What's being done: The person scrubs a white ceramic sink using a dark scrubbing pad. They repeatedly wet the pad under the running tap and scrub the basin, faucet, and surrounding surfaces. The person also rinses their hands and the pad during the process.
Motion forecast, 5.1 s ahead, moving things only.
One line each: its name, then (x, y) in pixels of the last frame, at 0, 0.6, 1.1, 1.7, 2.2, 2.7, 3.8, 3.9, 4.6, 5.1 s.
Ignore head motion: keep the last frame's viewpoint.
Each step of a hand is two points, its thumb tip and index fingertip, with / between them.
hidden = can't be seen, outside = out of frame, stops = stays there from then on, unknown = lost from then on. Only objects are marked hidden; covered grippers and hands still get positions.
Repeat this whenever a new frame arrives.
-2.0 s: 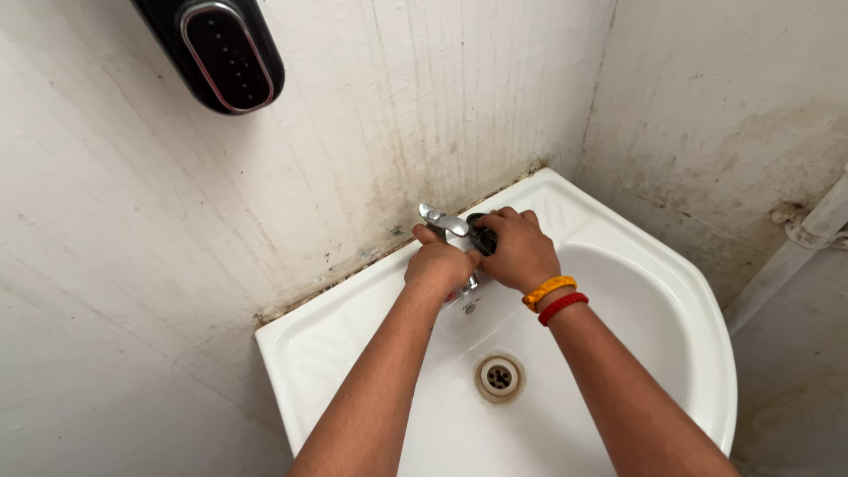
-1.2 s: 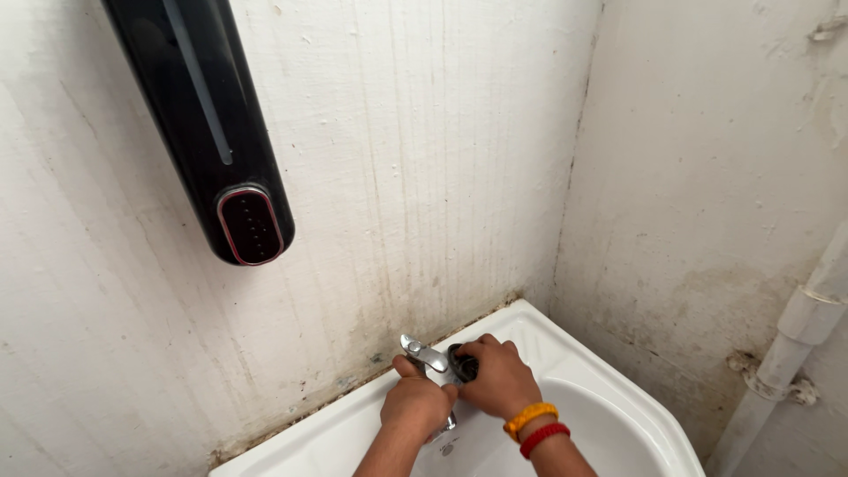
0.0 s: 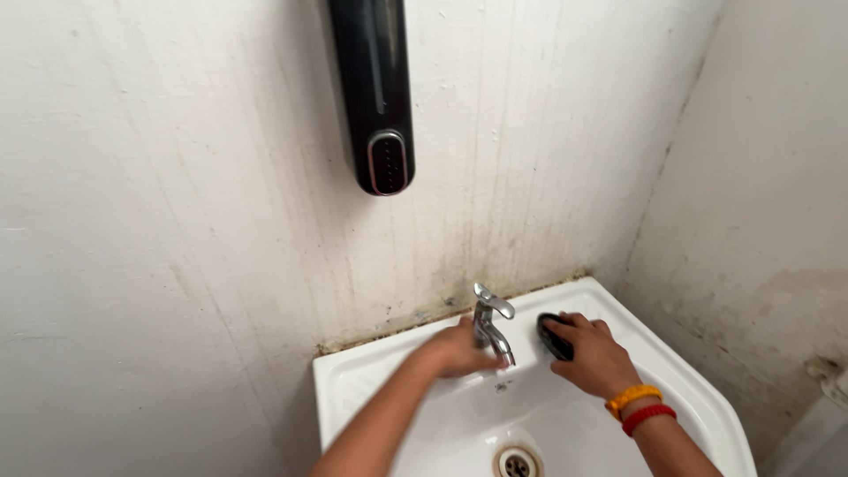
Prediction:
black scrub brush with blue and white bristles: (555, 337) (516, 334) (550, 400) (559, 421) (529, 472) (529, 472) (516, 456) outside outside outside
left hand: (505, 370)/(467, 322) (377, 399)/(365, 376) (381, 391)/(371, 377) (379, 391)/(370, 378) (381, 390)/(374, 377) (381, 394)/(375, 381) (385, 393)/(380, 380) (393, 388)/(392, 377) (402, 394)/(385, 376) (392, 398)/(373, 373)
right hand: (560, 367)/(551, 323) (525, 359)/(507, 319) (556, 432)/(541, 383) (549, 391)/(560, 401) (537, 380)/(562, 336) (544, 331)/(545, 304) outside/(525, 446) outside/(525, 474) outside outside

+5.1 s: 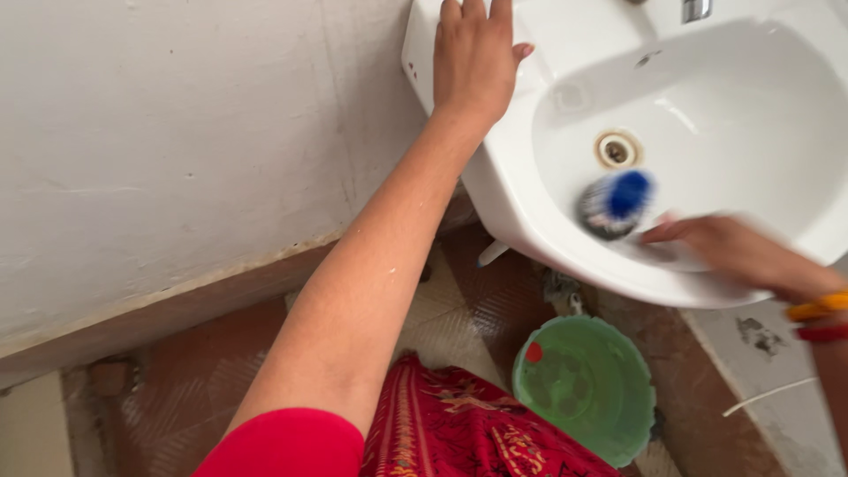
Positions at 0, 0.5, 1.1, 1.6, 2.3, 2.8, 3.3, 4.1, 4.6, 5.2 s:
black scrub brush with blue and white bristles: (615, 205) (664, 126) (636, 203) (622, 192) (651, 215) (707, 145) (695, 200) (643, 248) outside outside
left hand: (525, 49)/(500, 12) (548, 82)/(519, 14) (575, 117)/(545, 56) (569, 98)/(547, 43) (572, 103)/(554, 57) (559, 102)/(544, 62) (552, 95)/(539, 60) (547, 92)/(525, 50) (688, 266)/(667, 209) (683, 245)/(666, 203)
right hand: (668, 222)/(651, 231) (638, 168)/(658, 111) (631, 223)/(637, 181) (632, 259)/(628, 193) (654, 188)/(641, 150) (669, 171)/(659, 126) (663, 191)/(682, 155) (613, 250)/(631, 232) (841, 239)/outside outside

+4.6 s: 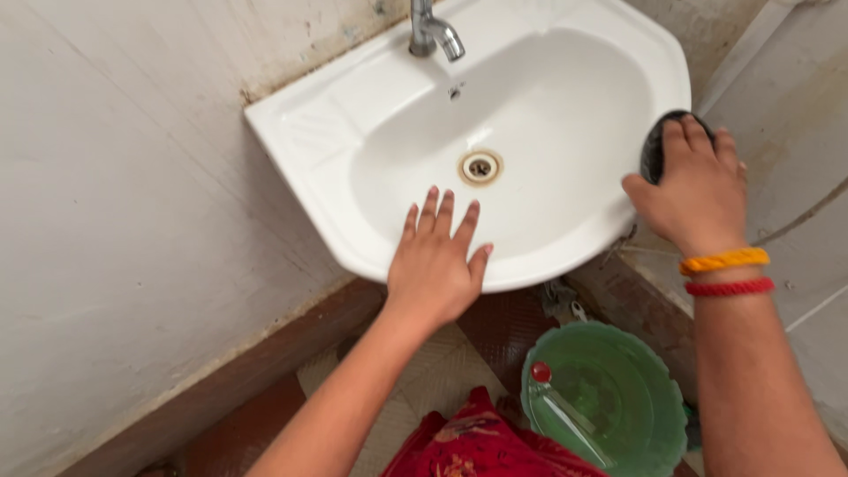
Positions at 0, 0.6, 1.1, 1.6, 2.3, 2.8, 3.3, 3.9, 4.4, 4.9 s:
black scrub brush with blue and white bristles: (673, 150) (640, 162) (686, 131) (647, 164) (678, 115) (630, 169) (623, 151) (477, 249) (313, 184) (304, 165)
left hand: (488, 244)/(470, 202) (472, 229)/(458, 198) (470, 247)/(452, 230) (467, 250)/(451, 235) (463, 250)/(450, 237) (474, 243)/(464, 240) (462, 235)/(444, 210) (363, 224)/(369, 192) (212, 208)/(255, 156) (179, 201)/(228, 160)
right hand: (618, 182)/(666, 117) (604, 184)/(632, 133) (648, 151)/(684, 104) (619, 191)/(639, 139) (645, 140)/(670, 88) (624, 208)/(624, 159) (599, 181)/(618, 128) (476, 293)/(455, 229) (318, 227)/(296, 165) (296, 200)/(288, 139)

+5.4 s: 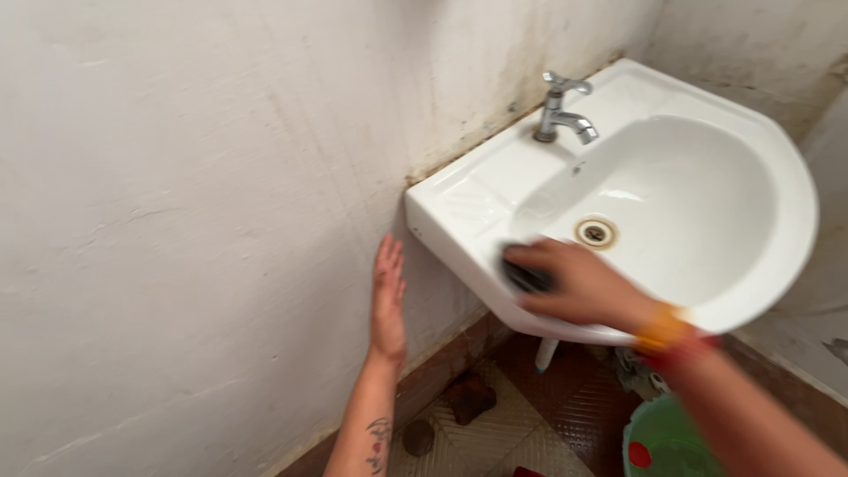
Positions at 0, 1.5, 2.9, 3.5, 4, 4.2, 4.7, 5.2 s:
black scrub brush with blue and white bristles: (530, 270) (720, 263) (631, 261) (627, 256) (625, 260) (633, 265) (640, 259) (560, 253)
left hand: (382, 262)/(386, 232) (547, 230)/(500, 210) (384, 202)/(385, 217) (348, 233)/(400, 200) (365, 211)/(418, 184) (388, 185)/(437, 181) (504, 205)/(454, 182) (464, 221)/(415, 206)
right hand: (525, 305)/(507, 252) (704, 293)/(679, 252) (630, 287)/(613, 252) (629, 279)/(610, 250) (624, 285)/(610, 253) (630, 289)/(614, 256) (625, 287)/(610, 247) (549, 278)/(531, 237)

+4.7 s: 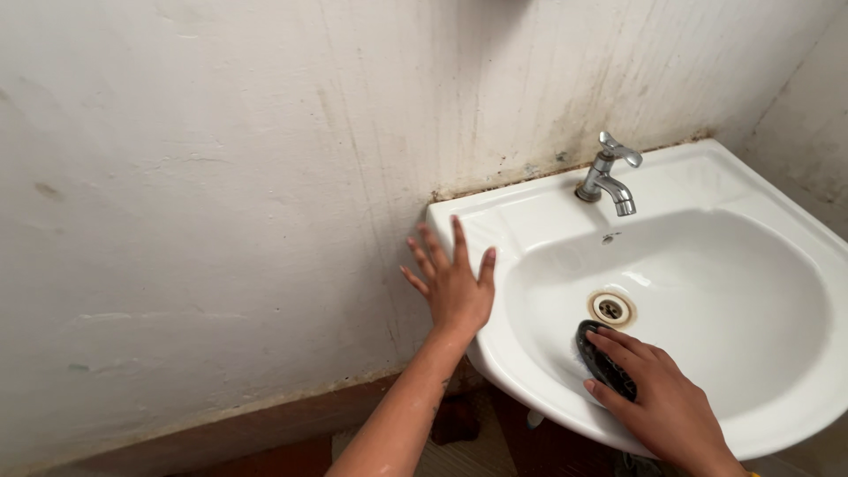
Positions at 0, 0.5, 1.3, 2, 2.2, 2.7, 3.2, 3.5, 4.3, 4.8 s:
black scrub brush with blue and white bristles: (606, 360) (528, 325) (708, 390) (605, 329) (601, 325) (593, 314) (586, 291) (591, 280) (633, 278) (559, 287)
chrome tap handle: (619, 148) (619, 148) (619, 148) (595, 157) (593, 153) (622, 154) stops
left hand: (501, 258)/(462, 221) (461, 260)/(422, 232) (466, 264)/(430, 236) (496, 286)/(497, 236) (586, 366)/(619, 319) (620, 353)/(613, 305) (614, 277)/(603, 285) (589, 247)/(599, 262) (609, 245)/(633, 256) (563, 255)/(566, 271)
right hand: (588, 382)/(593, 336) (514, 344)/(515, 298) (697, 408)/(674, 382) (584, 202)/(594, 151) (609, 185)/(593, 159) (648, 191)/(652, 191) (636, 231)/(624, 231) (629, 227)/(614, 226) (643, 243)/(631, 239) (625, 232)/(607, 234)

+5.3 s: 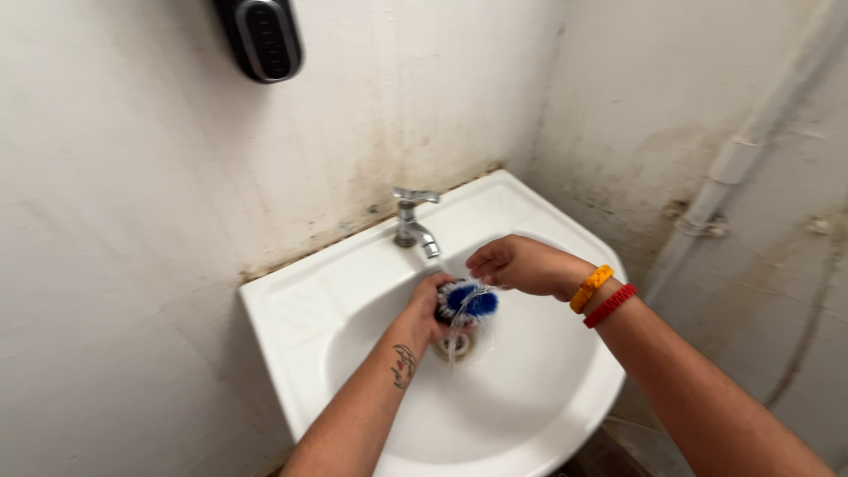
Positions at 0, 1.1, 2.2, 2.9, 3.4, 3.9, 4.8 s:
black scrub brush with blue and white bristles: (466, 302) (370, 287) (409, 397) (538, 384) (513, 359) (521, 353) (519, 368)
left hand: (451, 275)/(468, 286) (377, 255)/(387, 264) (361, 329)/(345, 285) (366, 333)/(335, 289) (379, 343)/(334, 297) (385, 364)/(340, 309) (367, 365)/(332, 317)
right hand: (490, 281)/(474, 266) (408, 218)/(424, 223) (403, 394)/(396, 375) (534, 400)/(547, 392) (494, 372)/(513, 369) (512, 359)/(536, 367) (509, 389)/(519, 379)

